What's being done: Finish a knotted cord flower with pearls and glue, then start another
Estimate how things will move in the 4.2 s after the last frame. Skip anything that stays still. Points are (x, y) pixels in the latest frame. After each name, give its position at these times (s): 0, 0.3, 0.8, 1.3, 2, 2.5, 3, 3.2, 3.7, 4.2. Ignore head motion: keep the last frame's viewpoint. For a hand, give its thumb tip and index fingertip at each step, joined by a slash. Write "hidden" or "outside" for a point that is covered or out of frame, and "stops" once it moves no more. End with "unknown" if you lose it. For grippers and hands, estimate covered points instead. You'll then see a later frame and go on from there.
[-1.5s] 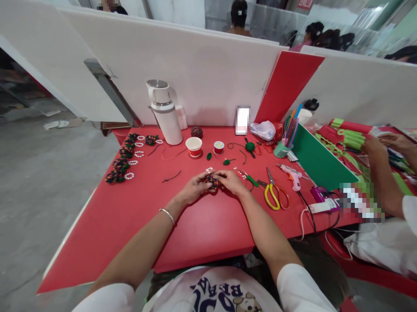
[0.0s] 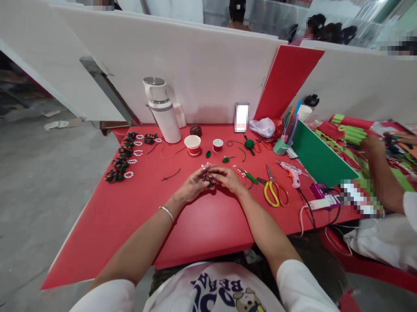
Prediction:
left hand: (209, 182)/(210, 165) (210, 184)/(213, 167) (210, 185)/(214, 167) (210, 183)/(212, 167) (207, 179)/(207, 166) (210, 176)/(208, 170) (206, 171)/(206, 178) (202, 168)/(202, 176) (204, 175)/(201, 174) (205, 181)/(202, 179)
right hand: (211, 175)/(207, 172) (210, 175)/(207, 174) (211, 175)/(207, 174) (211, 174)/(208, 175) (212, 173)/(212, 175) (213, 175)/(212, 175) (209, 179)/(209, 179) (211, 182)/(208, 180) (211, 181)/(206, 179) (209, 183)/(208, 182)

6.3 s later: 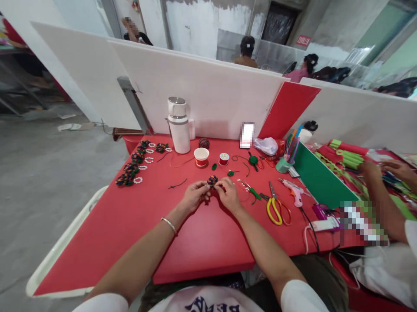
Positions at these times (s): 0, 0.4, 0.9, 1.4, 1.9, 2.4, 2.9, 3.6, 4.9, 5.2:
left hand: (212, 186)/(210, 186) (214, 186)/(211, 185) (214, 186)/(210, 185) (214, 188)/(211, 185) (216, 187)/(212, 185) (213, 185)/(210, 183) (214, 182)/(212, 184) (214, 178)/(212, 180) (218, 185)/(214, 184) (218, 183)/(215, 182)
right hand: (216, 185)/(215, 188) (216, 186)/(215, 187) (217, 185)/(214, 185) (217, 184)/(214, 184) (219, 182)/(217, 182) (218, 183)/(216, 180) (215, 186)/(213, 182) (216, 186)/(215, 179) (223, 180)/(221, 183) (223, 180)/(221, 182)

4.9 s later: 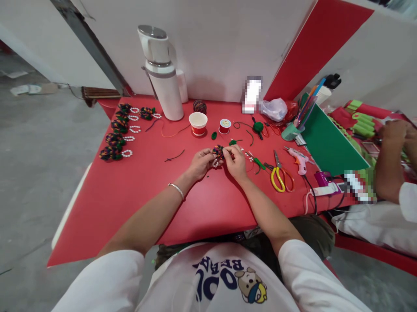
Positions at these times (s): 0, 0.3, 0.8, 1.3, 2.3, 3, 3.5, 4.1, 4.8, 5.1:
multicolored knotted cord flower with pearl loop: (218, 155) (219, 154) (219, 155) (218, 153) (218, 154) (219, 155) (222, 155) (226, 153) stops
left hand: (219, 156)/(214, 154) (220, 154)/(216, 152) (222, 155)/(218, 153) (219, 153)/(217, 152) (217, 153)/(214, 154) (221, 155)/(218, 155) (221, 154)/(220, 154) (224, 158)/(221, 160) (227, 162)/(226, 167) (226, 159)/(228, 163)
right hand: (224, 150)/(223, 153) (225, 150)/(223, 152) (223, 152)/(221, 154) (225, 151)/(223, 151) (219, 155)/(217, 156) (222, 152)/(222, 154) (223, 151)/(222, 146) (228, 148)/(227, 143) stops

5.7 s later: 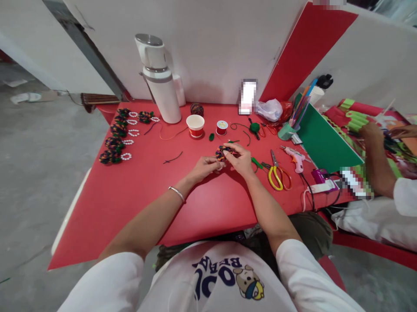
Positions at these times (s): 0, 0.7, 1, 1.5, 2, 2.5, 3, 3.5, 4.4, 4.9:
multicolored knotted cord flower with pearl loop: (223, 154) (224, 160) (218, 161) (201, 174) (203, 170) (204, 170) (205, 169) (208, 167) (204, 170) (204, 170)
green knotted leaf with cord stem: (231, 141) (231, 141) (231, 141) (231, 141) (231, 141) (231, 141) (231, 141) (231, 141) (215, 165) (204, 183)
left hand: (226, 164)/(223, 168) (224, 164)/(229, 155) (218, 162)/(221, 156) (208, 169)/(206, 172) (210, 169)/(207, 169) (209, 168)/(207, 170) (209, 168)/(207, 168) (207, 168)/(209, 165) (197, 168)/(198, 166) (205, 178)/(206, 169)
right hand: (224, 151)/(222, 146) (223, 153)/(222, 148) (225, 156)/(218, 154) (208, 161)/(205, 158) (208, 166)/(203, 162) (212, 156)/(210, 153) (212, 171)/(200, 159) (214, 167)/(215, 168) (243, 134)/(240, 137) (202, 172)/(199, 175)

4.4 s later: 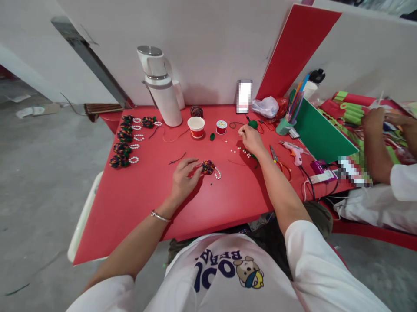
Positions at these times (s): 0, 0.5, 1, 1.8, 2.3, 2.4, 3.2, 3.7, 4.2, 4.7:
green knotted leaf with cord stem: (217, 164) (208, 179) (207, 186) (205, 180) (207, 175) (208, 174) stops
left hand: (200, 166)/(202, 165) (208, 175)/(209, 167) (213, 178)/(209, 180) (208, 170)/(202, 173) (208, 176)/(207, 176) (206, 175)/(205, 175) (207, 165)/(208, 167) (206, 167)/(206, 169) (203, 172)/(209, 168) (205, 169)/(212, 164)
right hand: (242, 131)/(238, 135) (205, 169)/(203, 172) (213, 166)/(213, 167) (205, 184)/(204, 181) (209, 177)/(208, 175) (210, 177)/(209, 171) (208, 175)/(206, 175) (209, 176)/(206, 176) (210, 175)/(205, 172) (211, 175)/(207, 167)

